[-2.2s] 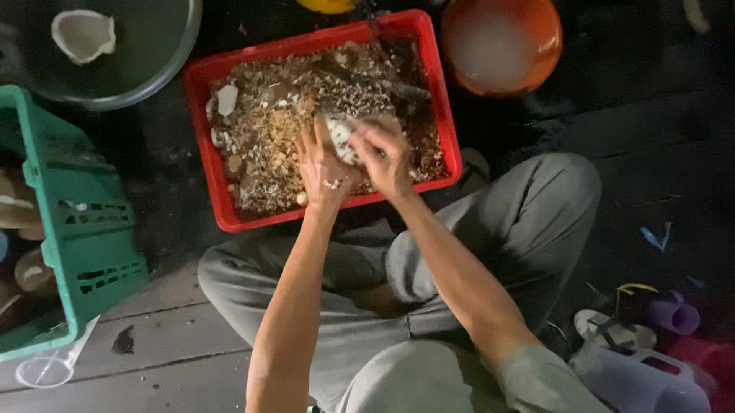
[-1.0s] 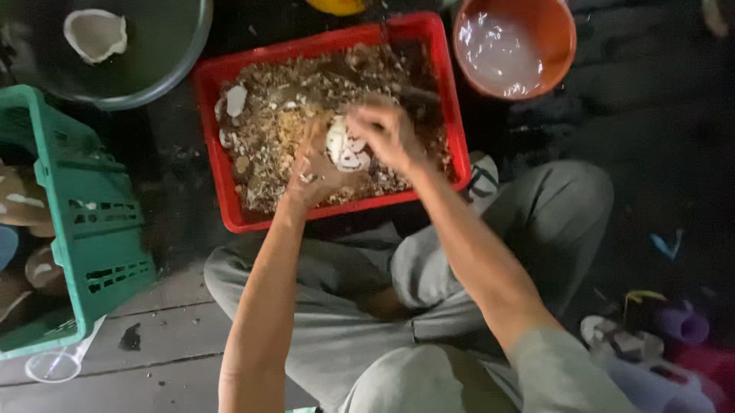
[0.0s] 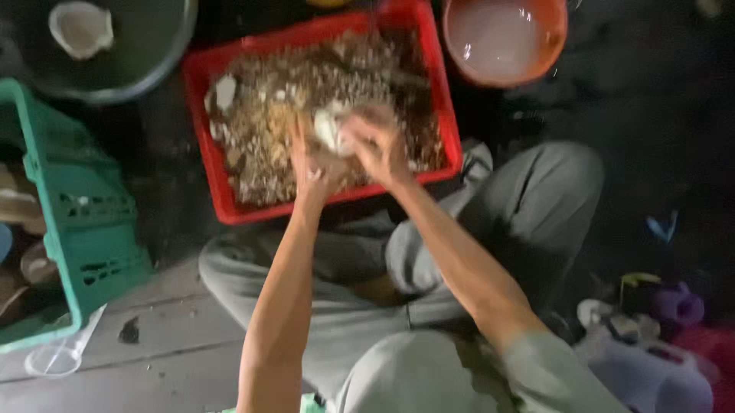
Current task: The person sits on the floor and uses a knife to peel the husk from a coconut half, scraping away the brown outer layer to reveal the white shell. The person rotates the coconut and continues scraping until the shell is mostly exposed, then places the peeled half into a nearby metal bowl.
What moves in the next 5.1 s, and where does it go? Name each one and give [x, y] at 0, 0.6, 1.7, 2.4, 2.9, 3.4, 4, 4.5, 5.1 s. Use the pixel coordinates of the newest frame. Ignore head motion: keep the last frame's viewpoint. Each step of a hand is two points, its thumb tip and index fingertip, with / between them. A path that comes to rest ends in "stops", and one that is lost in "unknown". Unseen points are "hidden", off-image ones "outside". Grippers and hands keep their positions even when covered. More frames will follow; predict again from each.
peeled white coconut: [333, 128] [336, 138] [325, 128] [328, 141] [335, 151] [332, 144] [328, 147] [322, 149] [312, 150]
small dark peeling knife: [345, 128] [354, 105] [309, 136] [320, 135] [377, 96] hidden hidden hidden hidden
large wooden-handled knife: [393, 77] [393, 77] [393, 77] [393, 77] [393, 77] [393, 77] [375, 87] [342, 109] [304, 155]
left hand: [342, 164]/[299, 115] [357, 165]/[297, 121] [353, 153]/[341, 134] [361, 167]/[316, 117] [355, 185]/[309, 111] [356, 176]/[321, 132] [359, 182]/[307, 119] [358, 178]/[296, 124] [346, 183]/[285, 127]
right hand: [350, 137]/[347, 123] [362, 133]/[359, 120] [338, 145]/[334, 133] [341, 143]/[342, 140] [388, 104]/[386, 100] [358, 132]/[352, 119] [396, 108]/[395, 85] [397, 159]/[402, 135] [373, 188]/[367, 158]

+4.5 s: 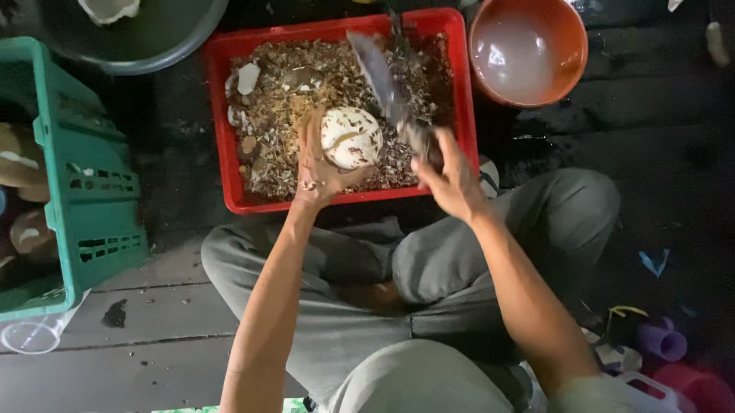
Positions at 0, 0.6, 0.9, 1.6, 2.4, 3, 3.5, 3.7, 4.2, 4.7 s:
large wooden-handled knife: [390, 98] [355, 139] [356, 143] [376, 155] [373, 153] [358, 142] [405, 112] [406, 114] stops
left hand: [372, 172]/[318, 108] [361, 175]/[307, 110] [314, 86]/[278, 47] [437, 90]/[415, 11] [380, 113]/[336, 44] [353, 136]/[314, 108] [358, 140]/[314, 111] [348, 127]/[316, 102] [346, 143]/[323, 104] [305, 132]/[302, 107]
right hand: [416, 158]/[424, 135] [390, 185]/[390, 153] [389, 187]/[389, 155] [392, 193]/[391, 162] [386, 195]/[387, 167] [399, 184]/[392, 158] [419, 132]/[425, 97] [369, 170]/[364, 108] [354, 145]/[344, 99] [407, 103]/[402, 83]

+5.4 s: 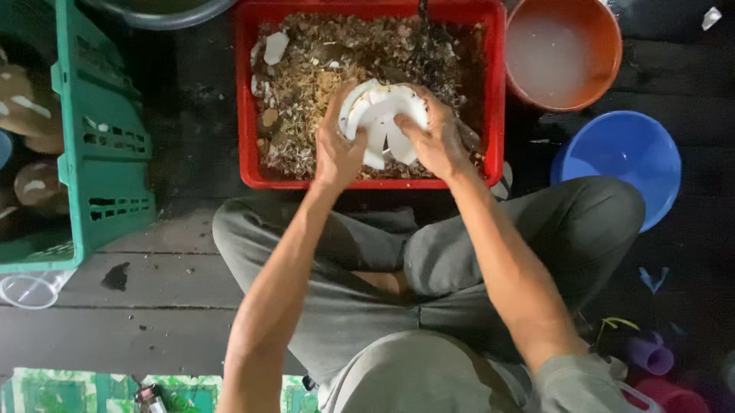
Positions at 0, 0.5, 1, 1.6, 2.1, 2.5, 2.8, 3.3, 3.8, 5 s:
peeled white coconut: [384, 120] [390, 135] [349, 125] [358, 115] [367, 110] [360, 114] [364, 104] [395, 109] [351, 96] hidden
white coconut flesh piece: hidden hidden [507, 60] [545, 52] hidden hidden hidden hidden hidden hidden
white coconut flesh piece: hidden hidden hidden hidden [417, 85] [568, 79] hidden hidden hidden hidden
white coconut flesh piece: hidden hidden hidden hidden hidden hidden hidden [418, 110] [433, 117] [563, 64]
left hand: [358, 128]/[351, 82] [361, 142]/[372, 99] [352, 124]/[328, 95] [330, 115]/[334, 95] [354, 108]/[339, 87] [345, 117]/[330, 106] [358, 106]/[334, 95] [383, 103]/[385, 96] [362, 84]/[362, 83] outside
right hand: [397, 116]/[396, 88] [413, 134]/[406, 117] [513, 62]/[502, 51] [565, 33]/[555, 34] [428, 74]/[433, 77] [573, 69]/[565, 68] [522, 32]/[517, 27] [414, 108]/[414, 99] [437, 104]/[417, 92] [588, 54]/[578, 52]

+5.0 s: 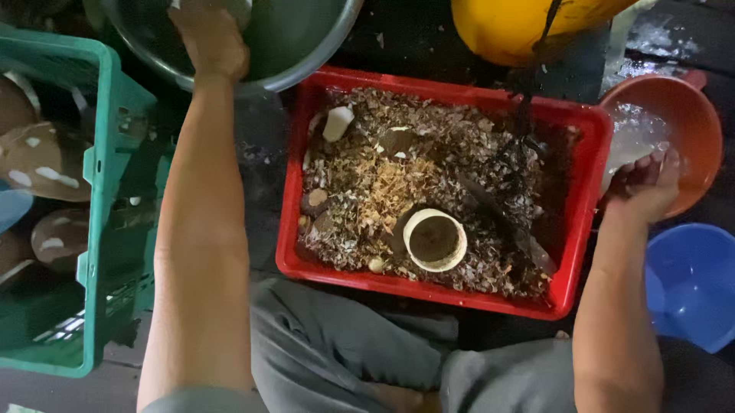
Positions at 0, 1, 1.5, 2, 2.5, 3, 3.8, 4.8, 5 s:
brown-skinned coconut half: [212, 11] [355, 95] [468, 161] [465, 217] [467, 213] [476, 214] [428, 219] [410, 216] [409, 221]
large wooden-handled knife: [505, 224] [505, 224] [505, 224] [505, 224] [505, 224] [505, 224] [505, 224] [539, 155] [560, 121]
white coconut flesh piece: [649, 161] [672, 187] hidden hidden hidden hidden hidden hidden hidden
right hand: [681, 154]/[669, 150] [635, 160]/[628, 147] [527, 209]/[482, 169] [455, 226]/[476, 192] [523, 206]/[479, 183] [518, 224]/[502, 174] [501, 198]/[498, 177] [534, 165]/[550, 152] [551, 115]/[568, 102]

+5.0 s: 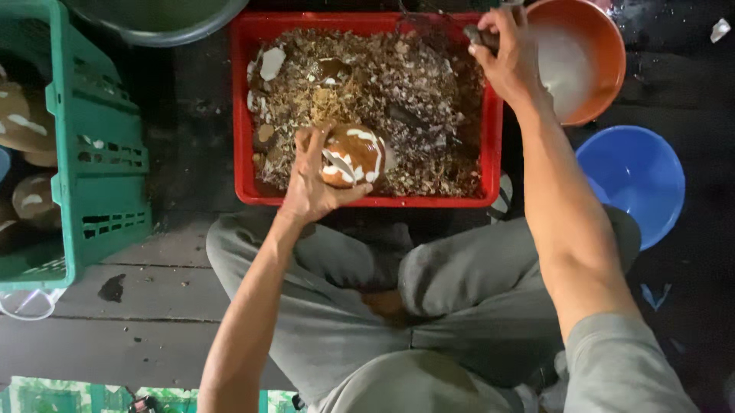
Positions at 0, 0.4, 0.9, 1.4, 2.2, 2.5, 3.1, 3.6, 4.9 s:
brown-skinned coconut half: [351, 157] [354, 157] [355, 157] [355, 149] [359, 150] [356, 147] [349, 149] [355, 143] [359, 138]
small dark peeling knife: [413, 122] [413, 122] [420, 131] [365, 126] [343, 123] [339, 129] [322, 153] [343, 148] [369, 117]
large wooden-handled knife: [459, 30] [424, 15] [422, 52] stops
left hand: [368, 189]/[331, 122] [374, 189]/[330, 121] [373, 190]/[344, 116] [380, 177]/[348, 115] [384, 167]/[351, 121] [381, 165]/[350, 123] [381, 160]/[351, 120] [383, 155]/[338, 117] [384, 166]/[354, 119]
right hand: [471, 44]/[482, 27] [428, 55]/[435, 50] [447, 153]/[451, 112] [387, 152]/[385, 127] [360, 130]/[363, 131] [359, 132]/[363, 133] [359, 133]/[360, 129] [378, 143]/[377, 138] [380, 132]/[379, 128]

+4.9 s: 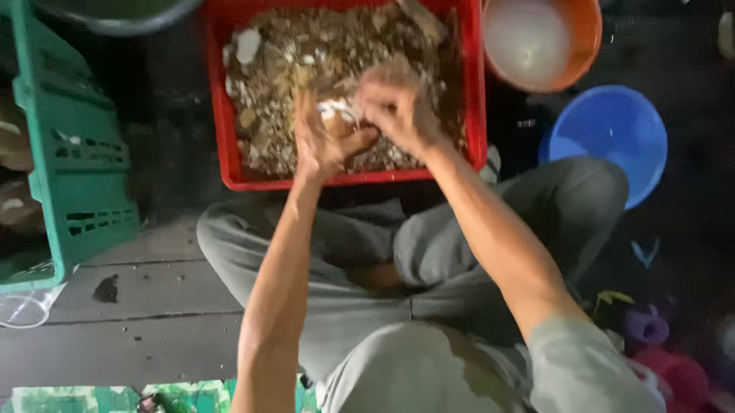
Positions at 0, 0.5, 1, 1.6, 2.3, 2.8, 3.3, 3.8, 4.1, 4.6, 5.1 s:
brown-skinned coconut half: [343, 117] [350, 130] [345, 133] [343, 134] [345, 134] [345, 126] [345, 128] [350, 128] [346, 135] [342, 123] [350, 139]
small dark peeling knife: [354, 89] [377, 96] [328, 107] [324, 118] [344, 106] [348, 102] [350, 102] [357, 92] [340, 104] [344, 106] [396, 110]
left hand: [371, 144]/[338, 98] [373, 151]/[318, 100] [374, 145]/[332, 98] [374, 145]/[334, 98] [372, 141]/[333, 100] [373, 137]/[331, 97] [368, 138]/[324, 100] [368, 149]/[326, 97] [374, 144]/[338, 104] [371, 140]/[334, 93] [364, 162]/[323, 84]
right hand: [365, 109]/[362, 106] [391, 114]/[384, 110] [343, 123]/[344, 121] [354, 110]/[356, 115] [357, 119]/[353, 109] [362, 120]/[357, 110] [359, 126]/[355, 118] [361, 109]/[358, 109] [358, 119]/[357, 120] [361, 123]/[356, 110] [406, 111]/[398, 104]

